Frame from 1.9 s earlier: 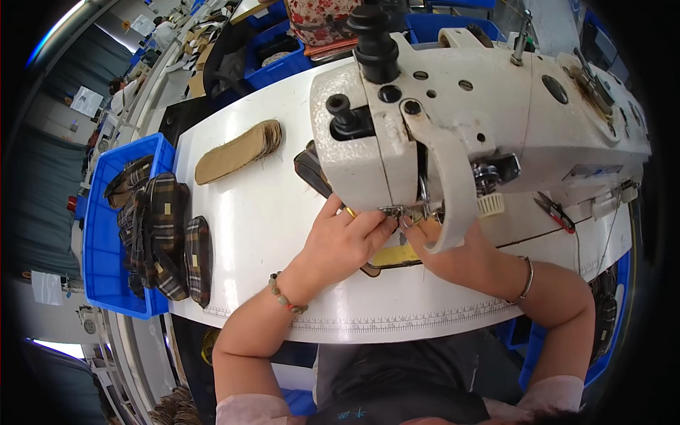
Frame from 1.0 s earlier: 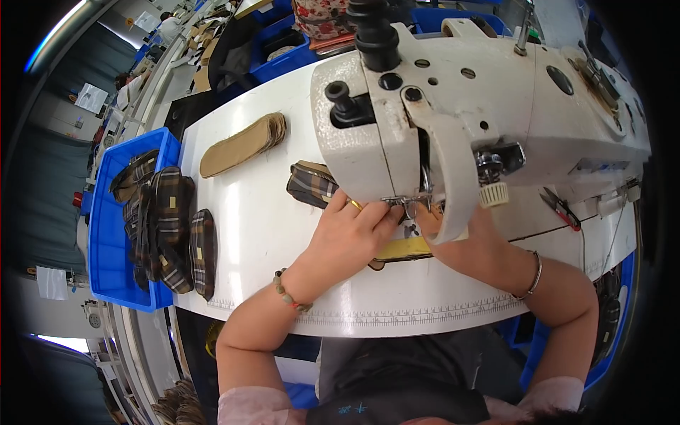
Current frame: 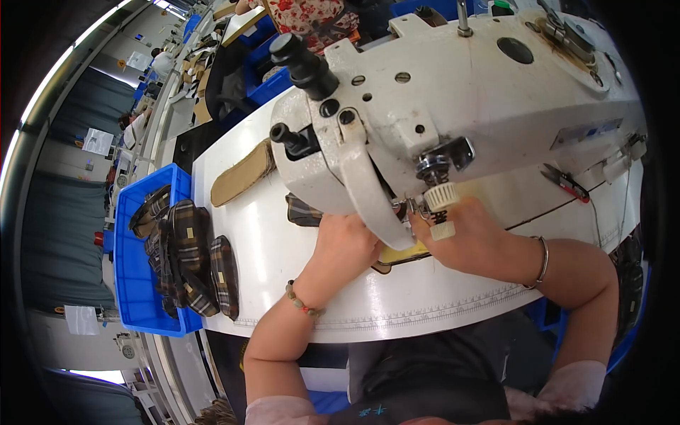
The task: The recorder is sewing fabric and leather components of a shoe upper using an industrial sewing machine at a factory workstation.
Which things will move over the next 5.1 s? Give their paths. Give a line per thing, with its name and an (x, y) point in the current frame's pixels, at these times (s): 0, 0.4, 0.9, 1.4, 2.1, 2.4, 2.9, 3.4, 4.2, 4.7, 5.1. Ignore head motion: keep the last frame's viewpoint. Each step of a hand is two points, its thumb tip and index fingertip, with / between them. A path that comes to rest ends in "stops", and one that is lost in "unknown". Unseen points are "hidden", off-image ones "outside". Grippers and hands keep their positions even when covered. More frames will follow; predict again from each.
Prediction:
plaid slipper with tan sole: (308, 212) (312, 204) (365, 271) (603, 310) hidden hidden hidden hidden hidden hidden hidden
tan sole piece: (241, 174) (241, 174) (241, 174) (241, 174) (241, 174) (241, 174) (241, 174) (241, 174) (256, 157) (261, 156) (289, 180)
left hand: (388, 228)/(389, 214) (383, 220)/(385, 208) (389, 304)/(403, 299) (382, 309)/(382, 301) outside outside unknown
right hand: (430, 243)/(438, 243) (430, 236)/(434, 233) (430, 288)/(429, 288) (613, 340)/(615, 322) (504, 247)/(506, 236) (495, 213)/(496, 205) (497, 210)/(499, 204) (500, 210)/(502, 204) (497, 214)/(498, 209) stops

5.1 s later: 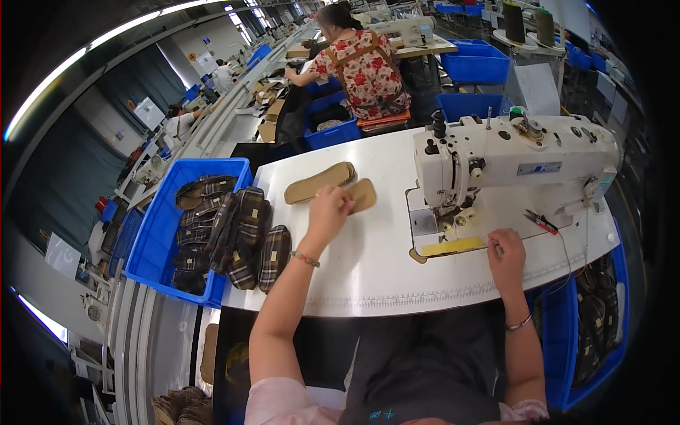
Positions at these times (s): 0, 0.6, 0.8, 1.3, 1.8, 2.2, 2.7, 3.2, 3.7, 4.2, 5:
tan sole piece: (353, 199) (399, 271) stops
plaid fabric shoe upper: (274, 257) (274, 257) (274, 257) (274, 257) (274, 257) (274, 257) (274, 257) (274, 257) (274, 257) (274, 257) (286, 248)
left hand: (351, 203)/(346, 203) (403, 284)/(398, 261) (402, 282)/(395, 260) (392, 281)/(387, 259) unknown
right hand: (492, 243)/(492, 238) (484, 347)/(483, 343) (503, 375)/(505, 372) outside outside (476, 420)/(478, 418) (479, 411)/(479, 409) outside outside (478, 375)/(477, 377) (518, 376)/(508, 383)

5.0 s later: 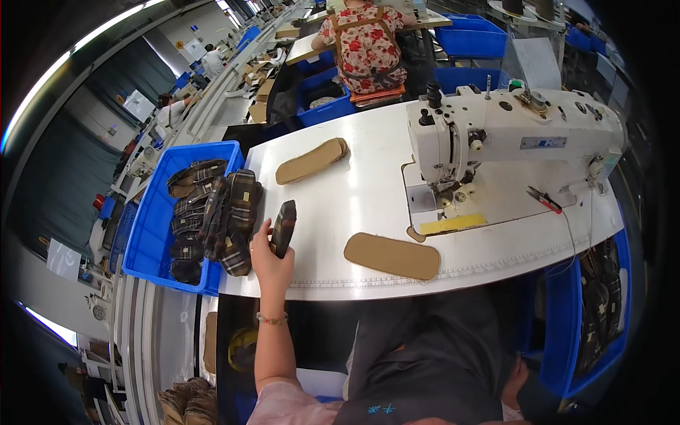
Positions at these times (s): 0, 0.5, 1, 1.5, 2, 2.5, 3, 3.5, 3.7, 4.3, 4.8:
tan sole piece: (392, 256) (394, 237) (394, 228) (394, 228) (394, 228) (394, 228) (392, 225) (412, 247) (424, 243) (427, 233) (422, 237)
plaid fabric shoe upper: (283, 228) (395, 294) (433, 314) (439, 328) (435, 330) (434, 316) (421, 233) (423, 193) (431, 183) (420, 189) (420, 183)
left hand: (285, 249)/(268, 222) (362, 286)/(376, 265) (411, 337)/(405, 295) (418, 321)/(420, 325) (419, 328)/(417, 330) (413, 321)/(413, 324) (404, 255)/(391, 255) (422, 219)/(420, 218) (419, 219)/(419, 217) (422, 214)/(420, 214) (427, 214)/(426, 212)
right hand: (520, 359)/(510, 366) (427, 278)/(430, 250) (426, 325)/(420, 320) (424, 321)/(424, 323) (422, 339)/(425, 335) (422, 328)/(425, 323) (427, 265)/(419, 251) (438, 252)/(438, 244) (437, 246)/(437, 238) (441, 251)/(436, 237) (442, 235)/(440, 228)

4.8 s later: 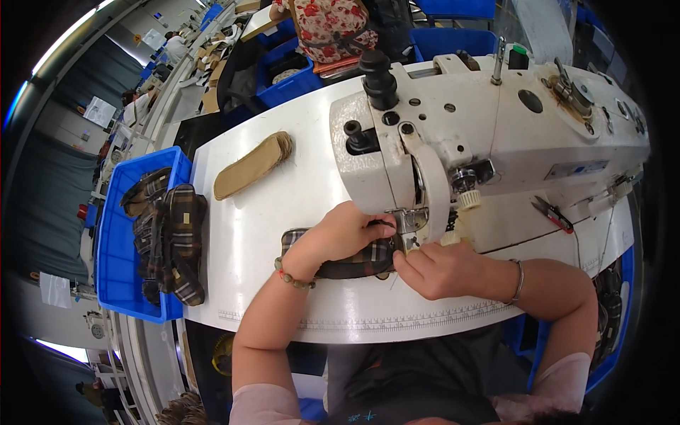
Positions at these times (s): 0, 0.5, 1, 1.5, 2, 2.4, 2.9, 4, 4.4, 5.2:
plaid fabric shoe upper: (344, 260) (342, 266) (342, 266) (341, 266) (343, 265) (351, 241) (350, 239) (325, 233) (320, 237) (308, 246)
left hand: (392, 232)/(393, 228) (392, 236)/(391, 231) (392, 235)/(391, 231) (392, 234)/(389, 230) (394, 232)/(389, 222) (387, 206)/(397, 188) (384, 201)/(397, 185) (389, 233)/(394, 220) (387, 235)/(390, 224) (379, 224)/(377, 214)
right hand: (412, 263)/(408, 255) (419, 274)/(416, 263) (420, 271)/(412, 262) (426, 276)/(413, 259) (420, 273)/(411, 256) (423, 246)/(409, 229) (424, 249)/(410, 232) (431, 248)/(414, 233) (427, 254)/(410, 236) (416, 248)/(431, 258)

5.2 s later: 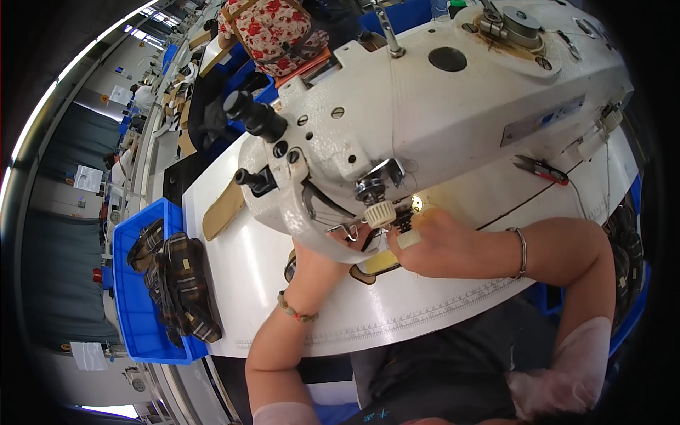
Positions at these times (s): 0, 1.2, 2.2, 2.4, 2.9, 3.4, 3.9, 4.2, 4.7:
plaid fabric shoe upper: (294, 266) (351, 288) (380, 283) (379, 282) (374, 281) (380, 283) (376, 268) (371, 248) (379, 244)
left hand: (360, 227)/(355, 218) (361, 229)/(350, 213) (370, 227)/(352, 216) (369, 223)/(351, 215) (368, 220)/(350, 215) (371, 264)/(380, 247) (364, 256)/(372, 228) (371, 312)/(386, 259) (384, 303)/(391, 261)
right hand: (401, 243)/(419, 249) (405, 262)/(410, 256) (411, 258)/(416, 256) (408, 258)/(415, 255) (411, 286)/(413, 275) (411, 295)/(416, 278) (417, 278)/(410, 257) (415, 283)/(421, 270) (419, 312)/(427, 303)

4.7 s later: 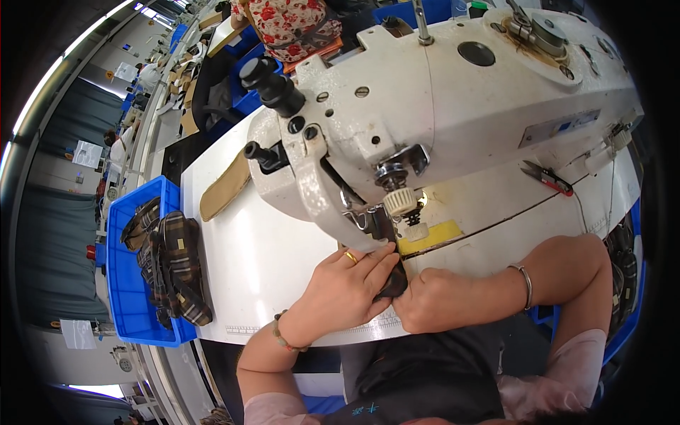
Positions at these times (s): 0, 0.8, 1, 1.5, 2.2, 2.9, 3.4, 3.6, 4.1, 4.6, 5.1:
plaid fabric shoe upper: (380, 236) (379, 243) (382, 235) (383, 251) (377, 225) (370, 225) (372, 221) (379, 226) stops
left hand: (382, 297)/(392, 254) (373, 274)/(386, 236) (373, 275)/(385, 239) (381, 259)/(389, 226) (376, 244)/(366, 212) (374, 234)/(359, 222) (368, 242)/(366, 232) (371, 239)/(374, 219) (376, 239)/(380, 217) (383, 239)/(381, 222) (384, 238)/(383, 220)
right hand: (415, 309)/(424, 300) (414, 275)/(416, 262) (413, 282)/(413, 266) (409, 275)/(411, 262) (396, 224)/(394, 218) (403, 229)/(406, 227) (409, 231)/(402, 224) (408, 233)/(401, 225) (419, 256)/(399, 237) (416, 256)/(398, 236) (419, 243)/(403, 227)

